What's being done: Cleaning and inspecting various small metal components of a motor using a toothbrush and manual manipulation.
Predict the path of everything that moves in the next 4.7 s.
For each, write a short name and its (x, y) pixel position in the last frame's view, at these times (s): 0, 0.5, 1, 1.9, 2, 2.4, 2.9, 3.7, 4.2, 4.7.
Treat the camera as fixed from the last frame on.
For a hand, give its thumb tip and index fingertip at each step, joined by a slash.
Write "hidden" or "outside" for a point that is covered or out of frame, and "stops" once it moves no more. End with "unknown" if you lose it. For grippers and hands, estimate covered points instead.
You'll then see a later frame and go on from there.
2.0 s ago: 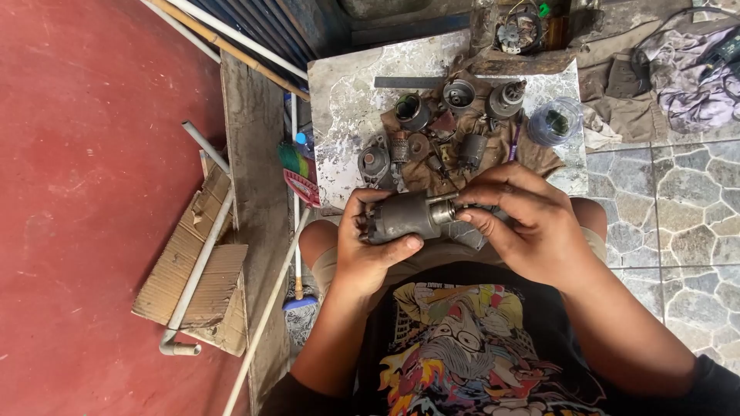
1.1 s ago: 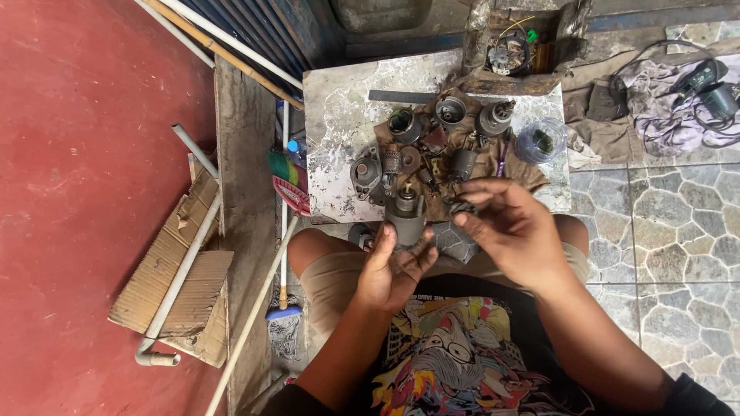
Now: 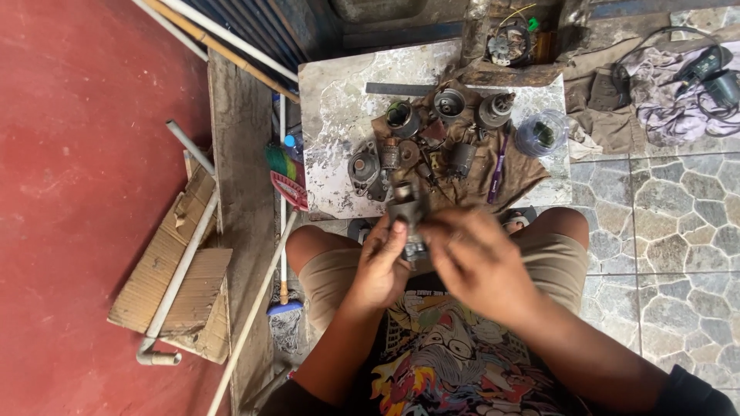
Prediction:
grey cylindrical motor solenoid: (404, 215) (373, 245) (374, 242) (386, 241) (386, 241) (376, 243) (379, 244) (382, 222) (386, 213) (381, 206)
purple toothbrush: (499, 166) (499, 166) (505, 149) (575, 146) (572, 141) (551, 137) (552, 136) (555, 154) (578, 149) (442, 217)
small dark greasy rag scrap: (429, 228) hidden hidden (482, 156) stops
left hand: (397, 228)/(412, 209) (376, 246)/(385, 222) (387, 253)/(386, 224) (382, 250)/(400, 217) (383, 249)/(401, 217) (369, 255)/(389, 220) (361, 245)/(391, 217) (394, 243)/(367, 202) (405, 235)/(373, 192) (406, 226)/(367, 193)
right hand: (437, 238)/(418, 235) (503, 174)/(506, 164) (490, 165)/(495, 152) (587, 177)/(584, 162) (584, 168)/(581, 154) (567, 155)/(565, 157) (566, 156)/(566, 157) (573, 156)/(569, 164) (599, 184)/(590, 174) (497, 237)/(496, 220)

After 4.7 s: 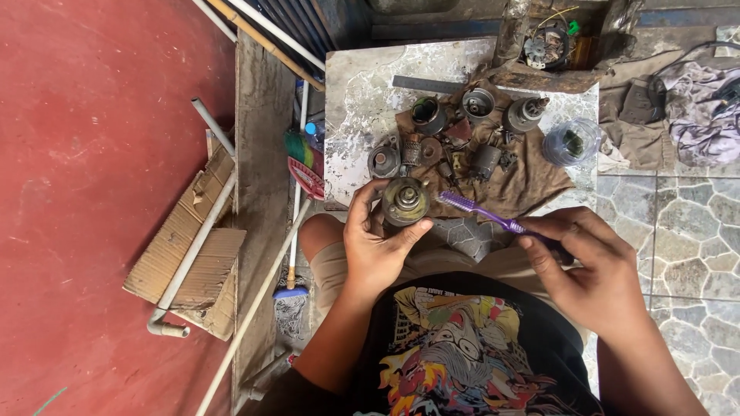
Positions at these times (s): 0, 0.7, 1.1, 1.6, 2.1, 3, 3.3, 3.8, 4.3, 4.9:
grey cylindrical motor solenoid: (405, 202) (412, 202) (415, 209) (414, 216) (412, 216) (414, 221) (412, 221) (406, 215) (418, 218) (413, 218)
purple toothbrush: (503, 222) (498, 222) (502, 214) (502, 207) (495, 219) (498, 215) (491, 216) (516, 202) (503, 203) (510, 210)
left hand: (429, 225)/(391, 187) (428, 229)/(402, 183) (417, 227)/(405, 192) (393, 212)/(419, 196) (417, 239)/(413, 202) (406, 242)/(419, 202) (390, 224)/(413, 194) (387, 215)/(413, 192) (394, 212)/(426, 197) (395, 219)/(422, 201)
right hand: (524, 244)/(524, 227) (531, 242)/(529, 227) (525, 234)/(522, 215) (515, 225)/(519, 209) (509, 234)/(506, 217) (516, 231)/(511, 216) (508, 232)/(503, 219) (530, 217)/(533, 205) (516, 215)/(517, 203) (516, 221)/(516, 205)

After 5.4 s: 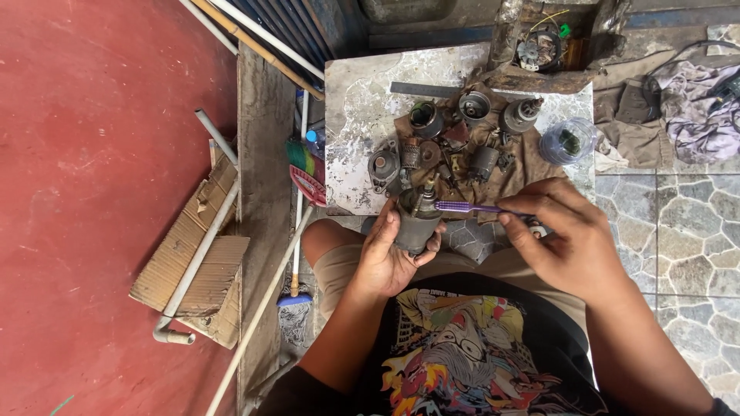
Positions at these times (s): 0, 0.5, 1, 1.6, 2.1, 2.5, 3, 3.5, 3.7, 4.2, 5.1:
grey cylindrical motor solenoid: (416, 223) (411, 221) (401, 227) (386, 256) (383, 263) (379, 261) (366, 264) (374, 243) (388, 227) (423, 234) (440, 251)
purple toothbrush: (493, 209) (486, 219) (504, 198) (527, 175) (526, 163) (522, 168) stops
small dark greasy rag scrap: (505, 161) (505, 161) (505, 161) (505, 161) (505, 161) (505, 161) (505, 162) (505, 163) (528, 164) (512, 212) (484, 253)
left hand: (395, 217)/(412, 194) (384, 213)/(410, 197) (370, 210)/(414, 209) (366, 259)/(378, 244) (365, 268)/(376, 251) (359, 267)/(373, 249) (347, 270)/(360, 250) (358, 258)/(369, 234) (385, 250)/(373, 213) (442, 258)/(397, 219) (465, 248)/(418, 241)
right hand: (505, 223)/(502, 212) (496, 231)/(491, 220) (508, 207)/(504, 201) (521, 197)/(523, 182) (516, 192)/(524, 175) (470, 202)/(467, 193) (482, 165)/(478, 154) (511, 167)/(500, 157) (530, 161)/(530, 158) (538, 212)/(545, 196) (478, 254)/(484, 245)

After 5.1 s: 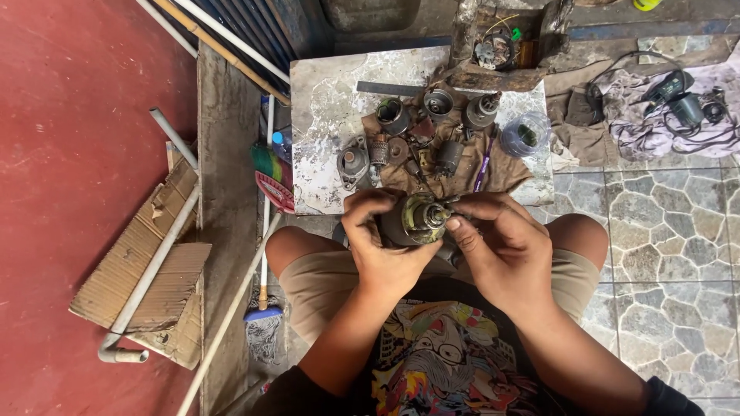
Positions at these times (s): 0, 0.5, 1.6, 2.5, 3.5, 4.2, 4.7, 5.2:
grey cylindrical motor solenoid: (413, 221) (423, 215) (409, 198) (417, 205) (427, 236) (428, 223) (435, 223) (426, 223)
small dark greasy rag scrap: (457, 209) (459, 200) (463, 200) (478, 198) (461, 216) (475, 199) (473, 212) (463, 209)
left hand: (438, 218)/(390, 210) (443, 205)/(408, 204) (429, 205)/(395, 198) (420, 218)/(412, 191) (449, 265)/(426, 218) (423, 244)/(419, 202) (449, 246)/(411, 206) (450, 242)/(404, 216)
right hand: (451, 218)/(457, 207) (465, 206)/(459, 202) (477, 200)/(476, 195) (487, 197)/(489, 189) (460, 218)/(462, 212) (485, 196)/(483, 184) (475, 214)/(473, 204) (462, 216)/(471, 200)

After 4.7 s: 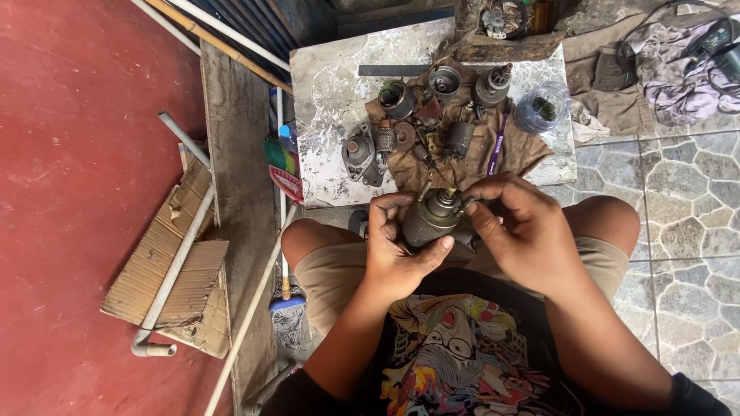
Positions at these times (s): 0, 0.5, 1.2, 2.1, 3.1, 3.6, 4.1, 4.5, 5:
grey cylindrical motor solenoid: (431, 218) (421, 218) (432, 225) (425, 220) (426, 235) (432, 228) (422, 230) (413, 216) (394, 214)
small dark greasy rag scrap: (468, 206) (459, 202) (475, 206) (482, 188) (451, 223) (473, 209) (472, 210) (471, 211) (448, 235)
left hand: (446, 242)/(405, 201) (448, 237)/(398, 212) (446, 252)/(402, 217) (448, 243)/(402, 214) (439, 255)/(414, 238) (436, 253)/(417, 229) (434, 247)/(414, 230) (424, 239)/(398, 223) (417, 233)/(366, 207)
right hand: (472, 208)/(468, 198) (458, 211)/(467, 192) (459, 216)/(471, 200) (484, 187)/(489, 172) (460, 245)/(447, 224) (487, 223)/(471, 204) (446, 248)/(436, 227) (490, 227)/(482, 216) (467, 256)/(452, 245)

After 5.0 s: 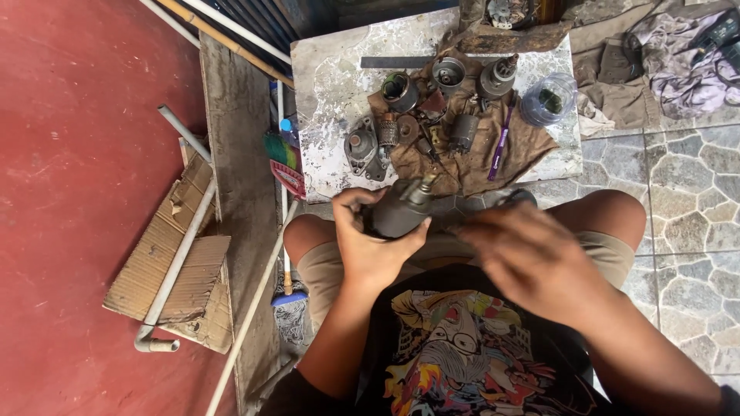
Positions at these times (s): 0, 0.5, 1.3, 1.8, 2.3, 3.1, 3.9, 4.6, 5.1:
grey cylindrical motor solenoid: (401, 208) (412, 214) (414, 215) (419, 220) (426, 217) (414, 213) (421, 208) (422, 231) (404, 190)
small dark greasy rag scrap: (458, 229) (474, 217) (468, 206) (475, 201) (462, 214) (503, 202) (472, 191) (463, 222) (482, 200)
left hand: (425, 227)/(373, 200) (433, 239)/(397, 195) (398, 225)/(412, 195) (400, 232)/(415, 197) (448, 246)/(414, 197) (445, 226)/(398, 202) (428, 221)/(414, 187) (390, 212)/(443, 222) (369, 184)/(424, 175)
right hand: (478, 250)/(462, 239) (481, 234)/(488, 210) (474, 220)/(479, 198) (477, 210)/(479, 193) (467, 224)/(465, 207) (503, 217)/(516, 192) (473, 195)/(482, 179) (468, 226)/(463, 219) (487, 208)/(493, 195)

